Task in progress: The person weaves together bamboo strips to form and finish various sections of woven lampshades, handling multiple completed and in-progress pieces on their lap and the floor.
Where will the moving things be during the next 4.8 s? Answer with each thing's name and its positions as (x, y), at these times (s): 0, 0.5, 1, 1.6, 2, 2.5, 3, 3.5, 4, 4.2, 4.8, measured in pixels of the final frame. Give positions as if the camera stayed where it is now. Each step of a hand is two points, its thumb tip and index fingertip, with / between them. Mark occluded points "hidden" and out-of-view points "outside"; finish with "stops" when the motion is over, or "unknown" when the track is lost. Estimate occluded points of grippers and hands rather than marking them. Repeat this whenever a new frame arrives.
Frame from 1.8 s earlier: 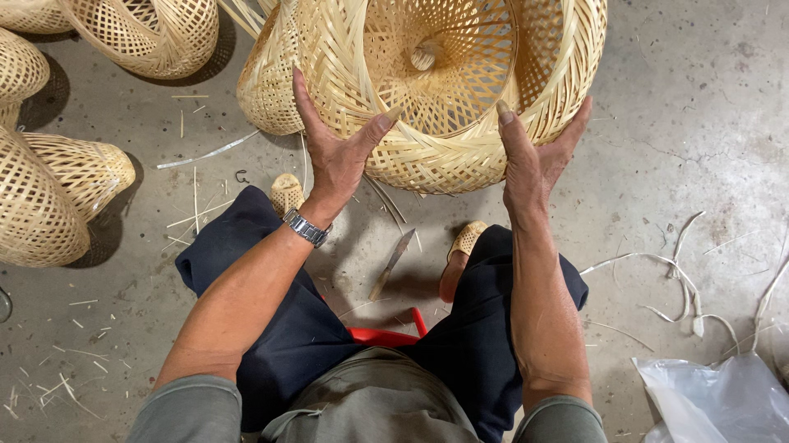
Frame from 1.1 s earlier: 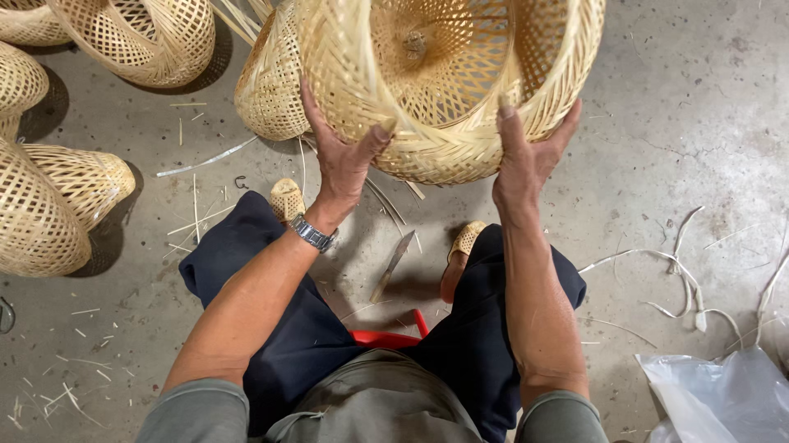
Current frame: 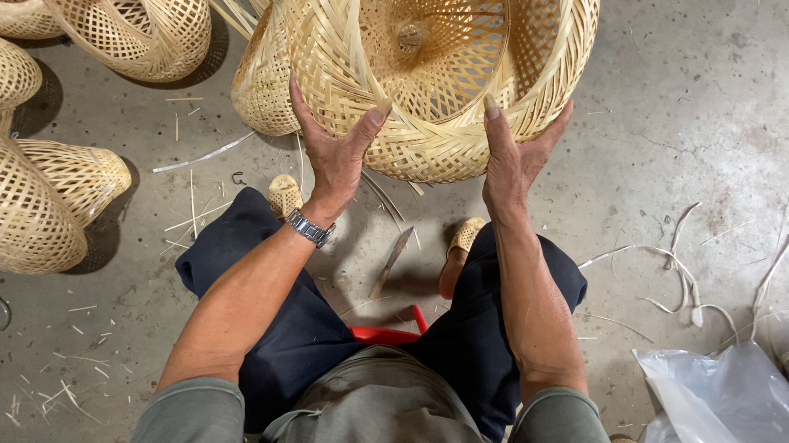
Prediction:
large woven bamboo lampshade: (441, 68) (432, 66) (419, 60) (412, 57) (425, 87) (445, 90) (440, 132) (434, 128) (435, 133) (439, 124) (333, 133)
left hand: (377, 121)/(293, 74) (374, 116)/(287, 70) (331, 91)/(270, 38) (316, 96)/(261, 38) (317, 100)/(274, 34) (330, 125)/(285, 28) (375, 166)/(332, 43) (369, 164)/(331, 38) (346, 123)/(303, 54) (393, 172)/(395, 148) (430, 187)/(441, 107)
right hand: (493, 111)/(566, 98) (467, 125)/(568, 101) (551, 127)/(604, 93) (489, 146)/(563, 103) (550, 142)/(608, 75) (539, 158)/(599, 90) (497, 161)/(596, 79) (490, 174)/(567, 79) (495, 175)/(592, 99) (482, 169)/(591, 112) (411, 316)/(469, 226)

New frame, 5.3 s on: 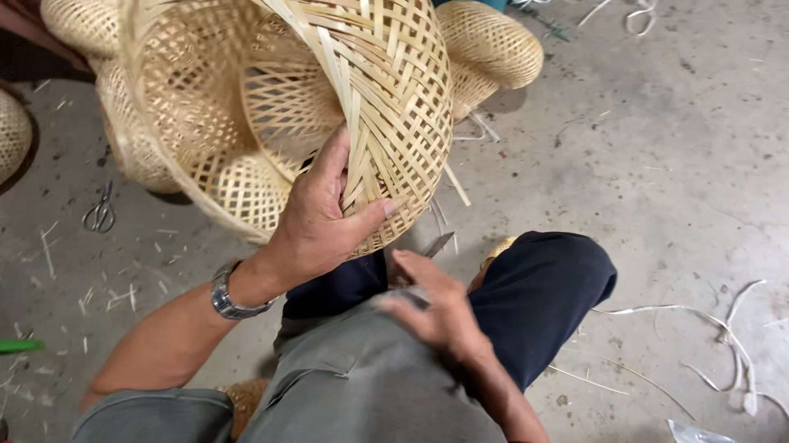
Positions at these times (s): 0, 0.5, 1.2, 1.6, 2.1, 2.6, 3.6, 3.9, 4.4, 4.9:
large woven bamboo lampshade: (290, 111) (283, 131) (280, 129) (279, 127) (275, 126) (279, 128) (288, 132) (289, 131) (288, 130) (297, 120)
left hand: (395, 199)/(373, 110) (391, 222)/(401, 166) (385, 235)/(398, 172) (385, 204)/(393, 184) (387, 203)/(393, 188) (386, 208)/(396, 188) (397, 198)/(408, 181) (402, 195)/(413, 181) (399, 192)/(402, 183) (410, 201)/(411, 191)
right hand: (386, 305)/(405, 246) (408, 256)/(420, 215) (403, 265)/(413, 225) (399, 264)/(411, 218) (394, 264)/(408, 217) (391, 260)/(410, 214) (383, 237)/(458, 168) (384, 236)/(455, 166) (381, 234)/(451, 169) (395, 231)/(463, 163)

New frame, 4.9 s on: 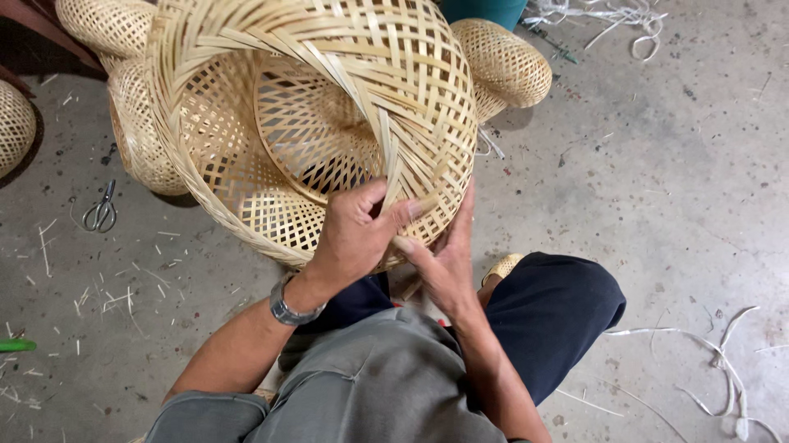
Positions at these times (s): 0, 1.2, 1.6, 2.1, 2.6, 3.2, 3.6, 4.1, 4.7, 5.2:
large woven bamboo lampshade: (313, 126) (330, 113) (342, 129) (387, 47) (421, 59) (487, 48) (481, 85) (494, 79) (525, 132) (580, 108)
left hand: (421, 207)/(421, 197) (446, 224)/(429, 226) (414, 209)/(406, 126) (430, 99)/(445, 84) (450, 151)/(472, 129) (458, 185)/(484, 150) (380, 60)/(431, 33) (356, 96)/(402, 72) (415, 193)/(398, 199) (441, 166)/(460, 96)
right hand: (404, 235)/(471, 172) (434, 155)/(535, 27) (439, 169)/(579, 35) (526, 238)/(655, 105) (480, 213)/(570, 131) (464, 243)/(614, 176) (470, 232)/(556, 196) (705, 158)/(733, 122) (644, 186)/(606, 175) (672, 211)/(651, 196)

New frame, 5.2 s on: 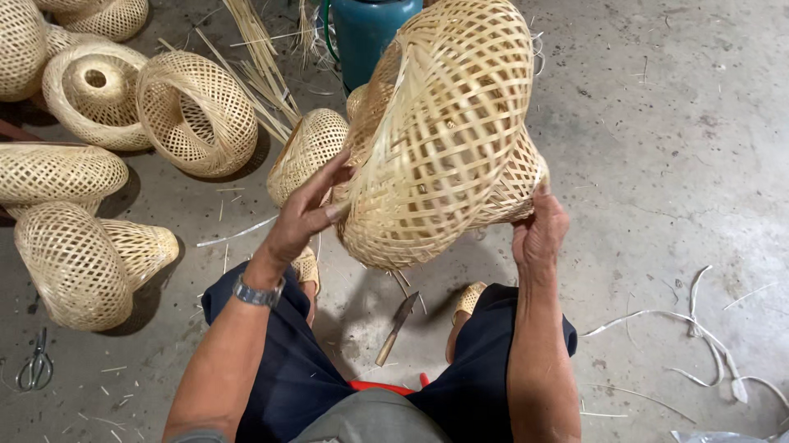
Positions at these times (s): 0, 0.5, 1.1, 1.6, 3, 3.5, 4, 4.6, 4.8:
large woven bamboo lampshade: (438, 135) (435, 150) (476, 150) (494, 150) (404, 180) (408, 178) (398, 193) (407, 185) (416, 158)
left hand: (340, 209)/(344, 153) (346, 193)/(351, 160) (317, 171)/(327, 144) (357, 165)/(339, 122) (307, 195)/(309, 163) (308, 204)/(312, 166) (317, 205)/(311, 135) (269, 148)/(281, 106) (290, 216)/(298, 162)
right hand: (542, 190)/(526, 184) (520, 179)/(525, 189) (535, 187)/(516, 177) (515, 197)/(489, 185) (529, 209)/(520, 166) (507, 210)/(518, 173) (514, 193)/(539, 126) (491, 201)/(543, 142) (516, 192)/(539, 159)

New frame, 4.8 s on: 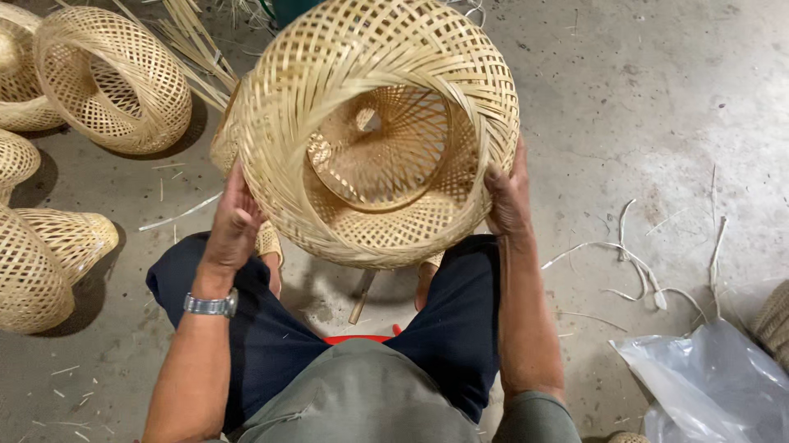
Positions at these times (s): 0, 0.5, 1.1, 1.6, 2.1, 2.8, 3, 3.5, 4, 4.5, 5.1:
large woven bamboo lampshade: (378, 133) (354, 157) (340, 162) (343, 167) (345, 166) (369, 140) (368, 140) (367, 140) (376, 148) (365, 185) (347, 207)
left hand: (239, 211)/(241, 141) (240, 202)/(240, 149) (214, 213)/(240, 155) (220, 211)/(238, 154) (220, 205)/(238, 152) (262, 140)/(257, 113) (275, 154)/(255, 117) (273, 145)/(261, 117) (277, 177)/(258, 130) (266, 215)/(233, 174) (271, 238)/(227, 157)
right hand: (487, 168)/(506, 128) (451, 200)/(497, 133) (430, 243)/(482, 175) (431, 240)/(478, 182) (432, 244)/(487, 163) (467, 156)/(489, 123) (463, 153)/(486, 121) (456, 144)/(483, 115) (529, 151)/(512, 122) (482, 201)/(485, 155) (458, 269)/(480, 210)

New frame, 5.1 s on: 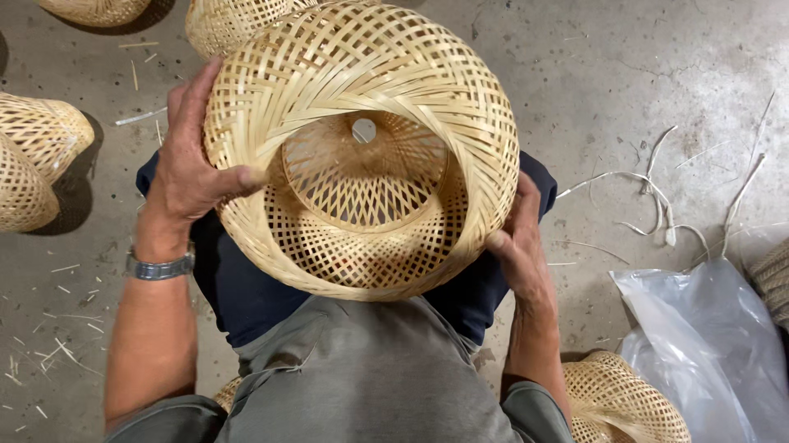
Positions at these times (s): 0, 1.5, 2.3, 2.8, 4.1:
large woven bamboo lampshade: (362, 150) (356, 183) (363, 176) (371, 177) (411, 36)
left hand: (270, 179)/(217, 70) (307, 194)/(282, 94) (321, 147)/(301, 74) (351, 130)/(339, 59) (313, 104)/(251, 24)
right hand: (486, 241)/(515, 168) (433, 174)/(422, 105) (436, 151)/(419, 93) (446, 149)/(458, 45) (516, 119)/(561, 67)

